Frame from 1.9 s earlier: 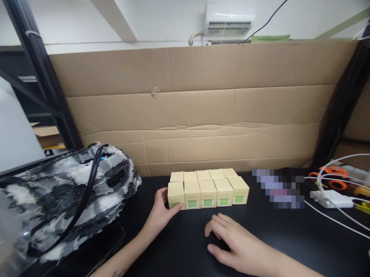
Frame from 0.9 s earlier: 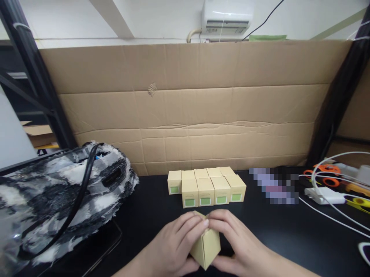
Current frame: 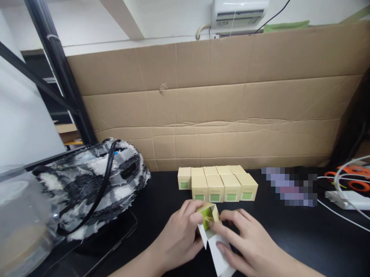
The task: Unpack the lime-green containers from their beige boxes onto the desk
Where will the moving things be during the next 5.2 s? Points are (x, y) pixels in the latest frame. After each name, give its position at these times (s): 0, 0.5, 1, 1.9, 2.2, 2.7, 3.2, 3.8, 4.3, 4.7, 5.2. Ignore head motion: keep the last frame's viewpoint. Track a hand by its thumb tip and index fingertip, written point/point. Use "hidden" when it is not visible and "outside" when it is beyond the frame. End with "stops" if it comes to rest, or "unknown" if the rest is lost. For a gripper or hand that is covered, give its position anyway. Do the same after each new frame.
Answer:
beige cardboard box: (209, 225) (212, 199) (201, 195) (214, 216) (199, 217) (165, 196) (165, 187) (154, 189) stops
beige cardboard box: (184, 178) (184, 178) (184, 178) (184, 178) (184, 178) (183, 179) (178, 169) (219, 229) (213, 240) (215, 250) (208, 246)
lime-green container: (208, 217) (226, 212) (241, 208) (247, 213) stops
left hand: (204, 231)/(210, 219) (211, 221)/(232, 239) (202, 196)/(185, 182) (208, 199)/(216, 208) (209, 199)/(192, 186) (167, 186)/(162, 177) (168, 188)/(165, 184) (221, 254)/(216, 203) (216, 268)/(216, 222) (219, 253)/(204, 216) (202, 203)/(214, 238)
right hand: (224, 243)/(209, 226) (229, 211)/(212, 203) (237, 223)/(233, 203) (250, 256)/(247, 263) (224, 264)/(214, 246) (184, 176)/(182, 168) (180, 171)/(180, 160) (228, 248)/(223, 215) (251, 242)/(242, 252) (238, 239)/(224, 223) (236, 225)/(217, 232)

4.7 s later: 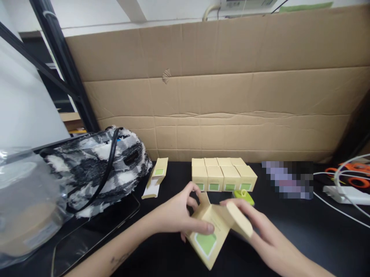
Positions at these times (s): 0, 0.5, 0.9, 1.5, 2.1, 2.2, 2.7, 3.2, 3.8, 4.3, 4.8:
beige cardboard box: (212, 231) (206, 227) (196, 189) (210, 207) (189, 185) (171, 167) (164, 176) (154, 170) stops
beige cardboard box: (199, 178) (199, 178) (199, 178) (199, 178) (199, 178) (199, 178) (196, 180) (202, 209) (215, 223) (209, 215) (208, 223)
left hand: (215, 234)/(202, 202) (201, 190)/(211, 222) (191, 174)/(191, 176) (208, 199)/(200, 192) (189, 177)/(174, 163) (173, 165)/(163, 154) (168, 179)/(165, 177) (181, 180)/(180, 169) (221, 245)/(214, 190) (216, 236)/(213, 203) (210, 241)/(208, 202)
right hand: (233, 222)/(221, 208) (233, 211)/(214, 216) (227, 207)/(218, 194) (232, 231)/(219, 225) unknown

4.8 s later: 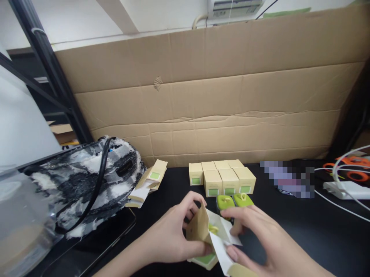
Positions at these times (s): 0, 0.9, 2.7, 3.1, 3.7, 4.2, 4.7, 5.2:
beige cardboard box: (207, 235) (187, 221) (160, 167) (161, 179) (190, 180) stops
beige cardboard box: (195, 174) (195, 174) (193, 177) (190, 175) (212, 231) (203, 238) (208, 252) (192, 228)
lime-green container: (213, 229) (243, 207) (226, 208) stops
left hand: (210, 255)/(206, 210) (184, 190)/(198, 204) (164, 152)/(163, 149) (168, 175)/(166, 171) (222, 247)/(211, 189) (214, 257)/(209, 216) (212, 227)/(204, 223) (191, 199)/(192, 202)
right hand: (231, 243)/(222, 221) (245, 212)/(231, 188) (189, 170)/(188, 165) (190, 172)/(188, 163) (221, 252)/(213, 207) (236, 226)/(234, 231) (227, 221)/(211, 229) (246, 208)/(237, 182)

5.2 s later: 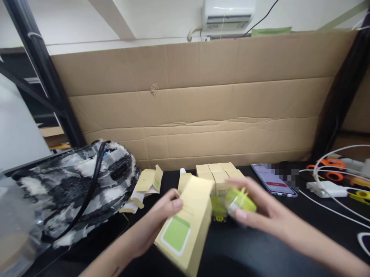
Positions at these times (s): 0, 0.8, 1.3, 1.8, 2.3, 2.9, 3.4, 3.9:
beige cardboard box: (185, 227) (188, 200) (184, 201) (172, 206) (170, 191) (165, 193) stops
beige cardboard box: (206, 177) (206, 177) (206, 177) (205, 182) (204, 188) (197, 220) (196, 218) (202, 247)
lime-green container: (239, 204) hidden hidden hidden (217, 209) stops
left hand: (184, 200)/(186, 203) (182, 193)/(194, 195) (170, 182)/(185, 188) (172, 199)/(169, 199) (178, 206)/(174, 199) (201, 238)/(197, 195) (199, 239)/(193, 204) (196, 256)/(190, 239)
right hand: (236, 206)/(228, 183) (209, 213)/(187, 202) (200, 229)/(182, 231) (185, 207)/(190, 192) (201, 185)/(203, 178) (206, 227)/(200, 206) (217, 239)/(217, 229) (212, 210)/(196, 232)

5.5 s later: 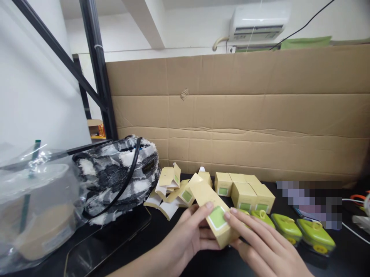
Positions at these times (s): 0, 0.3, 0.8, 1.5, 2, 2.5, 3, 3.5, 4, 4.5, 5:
beige cardboard box: (215, 215) (218, 218) (221, 219) (192, 166) (182, 170) (186, 174) stops
beige cardboard box: (223, 183) (223, 183) (223, 183) (223, 183) (221, 175) (231, 218) (225, 221) (235, 258) (233, 241) (203, 190) (204, 201)
lime-green container: hidden hidden hidden hidden hidden hidden (222, 216) (223, 207) (223, 200) (223, 195) (225, 200)
left hand: (211, 203)/(216, 205) (213, 204)/(217, 211) (215, 208)/(221, 215) (197, 162)/(181, 152) (195, 154)/(190, 147) (224, 230)/(232, 194) (215, 228)/(221, 218) (255, 261)/(226, 223) (249, 222)/(227, 212) (200, 179)/(193, 176) (200, 193)/(206, 193)
right hand: (249, 253)/(232, 245) (249, 261)/(237, 255) unknown

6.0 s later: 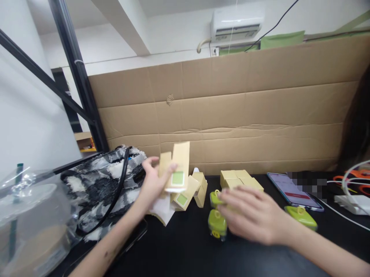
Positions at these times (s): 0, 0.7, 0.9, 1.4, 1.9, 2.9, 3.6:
beige cardboard box: (175, 171) (162, 181) stops
beige cardboard box: (235, 185) (236, 189) (234, 184) (230, 227) (216, 219) (223, 259) (201, 203)
left hand: (175, 162)/(159, 157) (179, 169)/(174, 162) (204, 195)/(196, 171) (220, 239)/(227, 202) (213, 236)/(215, 206) (221, 242)/(215, 240) (196, 190)/(192, 187)
right hand: (226, 213)/(217, 210) (235, 194)/(233, 184) (243, 192)/(230, 176) (241, 226)/(230, 210) (249, 247)/(242, 228) (243, 253)/(220, 238) (225, 195)/(222, 188)

